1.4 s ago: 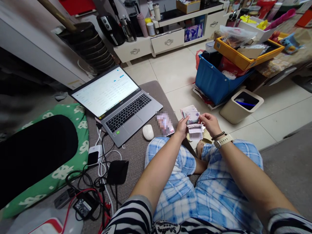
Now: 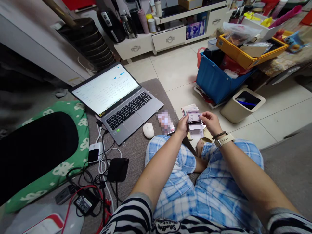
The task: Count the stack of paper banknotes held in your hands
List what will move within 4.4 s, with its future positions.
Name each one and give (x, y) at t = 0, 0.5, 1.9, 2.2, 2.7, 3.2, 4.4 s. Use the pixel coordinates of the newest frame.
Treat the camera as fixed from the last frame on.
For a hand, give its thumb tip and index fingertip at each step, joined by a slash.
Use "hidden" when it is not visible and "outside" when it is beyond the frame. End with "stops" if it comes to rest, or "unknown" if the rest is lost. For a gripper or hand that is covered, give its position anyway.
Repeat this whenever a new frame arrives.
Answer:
stack of paper banknotes: (194, 120) (194, 120) (194, 120) (193, 120) (193, 120) (192, 121) (187, 119)
left hand: (191, 112)/(193, 113) (191, 112)/(193, 113) (191, 112)/(193, 113) (190, 112)/(192, 113) (190, 112)/(192, 114) (189, 111)/(190, 114) (186, 112)/(186, 113)

